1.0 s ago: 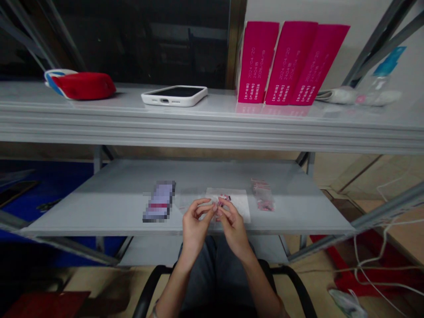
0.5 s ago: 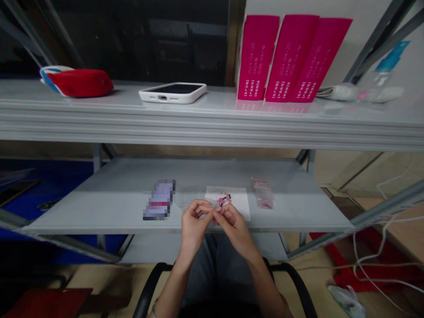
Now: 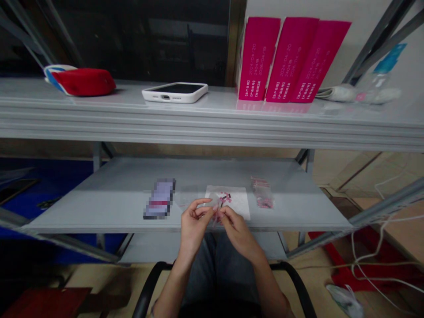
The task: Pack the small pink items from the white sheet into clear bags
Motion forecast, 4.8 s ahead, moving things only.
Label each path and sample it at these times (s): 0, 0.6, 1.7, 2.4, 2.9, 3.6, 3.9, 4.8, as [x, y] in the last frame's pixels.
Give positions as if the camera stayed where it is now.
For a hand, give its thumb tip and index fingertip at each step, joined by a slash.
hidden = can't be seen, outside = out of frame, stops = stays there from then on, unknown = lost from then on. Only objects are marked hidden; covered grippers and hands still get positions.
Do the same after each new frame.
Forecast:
small clear zip bag: [216, 212] [223, 209] [227, 216] [228, 217] [227, 220] [230, 220] [228, 218] [227, 216]
left hand: [217, 208]/[211, 202] [224, 213]/[214, 202] [227, 218]/[220, 199] [230, 219]/[223, 204] [227, 217]/[220, 206] [230, 216]/[226, 213] [229, 211]/[227, 218] [224, 211]/[221, 220]
right hand: [220, 214]/[217, 221] [225, 214]/[220, 222] [230, 212]/[230, 225] [230, 214]/[229, 223] [231, 213]/[230, 225] [232, 214]/[232, 227] [230, 217]/[228, 228] [236, 211]/[231, 204]

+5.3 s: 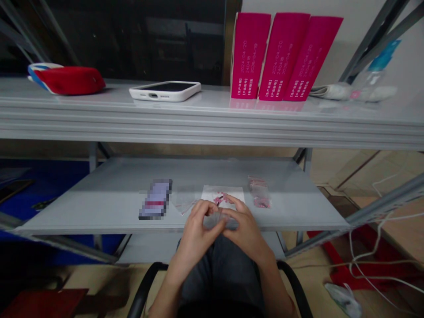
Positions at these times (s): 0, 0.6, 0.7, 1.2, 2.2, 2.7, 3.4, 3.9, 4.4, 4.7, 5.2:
small clear zip bag: [219, 221] [207, 215] [205, 210] [204, 208] [208, 206] [208, 206] stops
left hand: [224, 220]/[221, 216] [217, 222]/[213, 202] [213, 214]/[208, 198] [213, 212]/[207, 198] [217, 211]/[211, 195] [213, 206]/[208, 195] [214, 208]/[207, 194] [211, 210]/[209, 196] stops
right hand: [220, 226]/[217, 210] [233, 205]/[230, 203] [233, 203]/[233, 199] [227, 202]/[226, 200] [219, 192]/[218, 193] [218, 189]/[218, 189] [227, 200]/[229, 200] [226, 191]/[225, 193] [226, 191]/[222, 192] [226, 201]/[225, 197] [226, 194]/[225, 197]

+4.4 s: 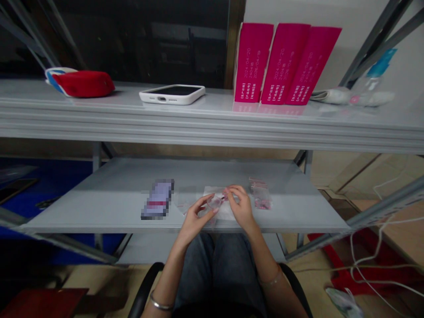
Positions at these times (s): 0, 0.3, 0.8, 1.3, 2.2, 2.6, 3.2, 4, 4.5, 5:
right hand: [228, 192]/[223, 193] [227, 201]/[226, 198] [227, 195]/[226, 197] [225, 192]/[221, 193] [228, 193]/[227, 194] [218, 197]/[220, 199] [226, 199]/[225, 197] [223, 194]/[222, 195] [228, 194]/[227, 191] [232, 196]/[229, 195]

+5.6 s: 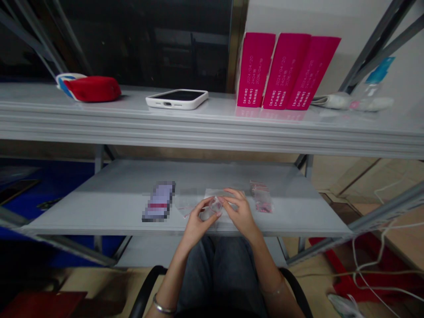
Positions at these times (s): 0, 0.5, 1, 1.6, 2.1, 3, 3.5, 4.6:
small clear zip bag: [212, 213] [214, 216] [222, 217] [223, 213] [226, 213] [245, 210] [262, 199] [265, 207]
left hand: [219, 214]/[216, 200] [219, 212]/[209, 203] [214, 206]/[213, 207] [216, 206]/[215, 207] [220, 207]/[220, 208] [236, 199]/[237, 202] [253, 191]/[257, 191] [191, 210]/[194, 206]
right hand: [223, 201]/[218, 199] [217, 221]/[218, 200] [229, 206]/[227, 206] [230, 205]/[228, 204] [225, 207]/[223, 207] [253, 199]/[245, 198] [268, 191]/[263, 192] [227, 205]/[223, 202]

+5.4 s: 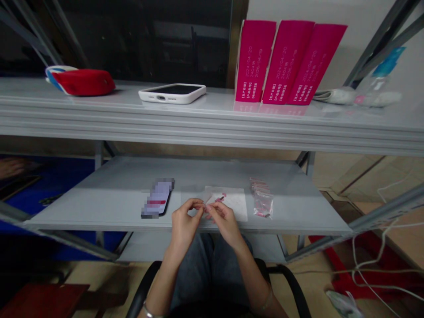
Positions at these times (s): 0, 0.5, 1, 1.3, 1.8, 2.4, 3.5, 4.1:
small clear zip bag: [202, 201] [211, 208] [217, 214] [218, 218] [214, 210] [219, 210] [208, 210] [206, 194]
left hand: [203, 206]/[204, 205] [214, 215]/[213, 215] [217, 222]/[215, 230] [218, 222]/[216, 232] [216, 220]/[215, 226] [213, 216]/[212, 221] [217, 220]/[211, 200] [214, 197]/[208, 185]
right hand: [209, 207]/[206, 210] [215, 211]/[211, 215] [217, 217]/[216, 222] [220, 216]/[216, 225] [217, 216]/[215, 224] [227, 213]/[227, 208] [227, 206]/[224, 204] [229, 194]/[226, 190]

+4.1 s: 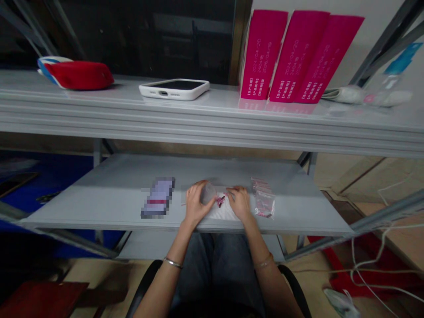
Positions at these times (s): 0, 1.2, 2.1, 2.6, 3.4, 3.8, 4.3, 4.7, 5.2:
left hand: [215, 197]/[209, 185] [223, 202]/[217, 186] [211, 192]/[212, 184] [209, 195]/[210, 185] [211, 197]/[211, 187] stops
right hand: [230, 194]/[227, 190] [226, 189]/[225, 189] [225, 186]/[226, 186] [222, 186]/[221, 186] [218, 182]/[218, 184] [225, 194]/[224, 195] [224, 198]/[224, 197] [214, 189]/[212, 188] [217, 201]/[216, 199]

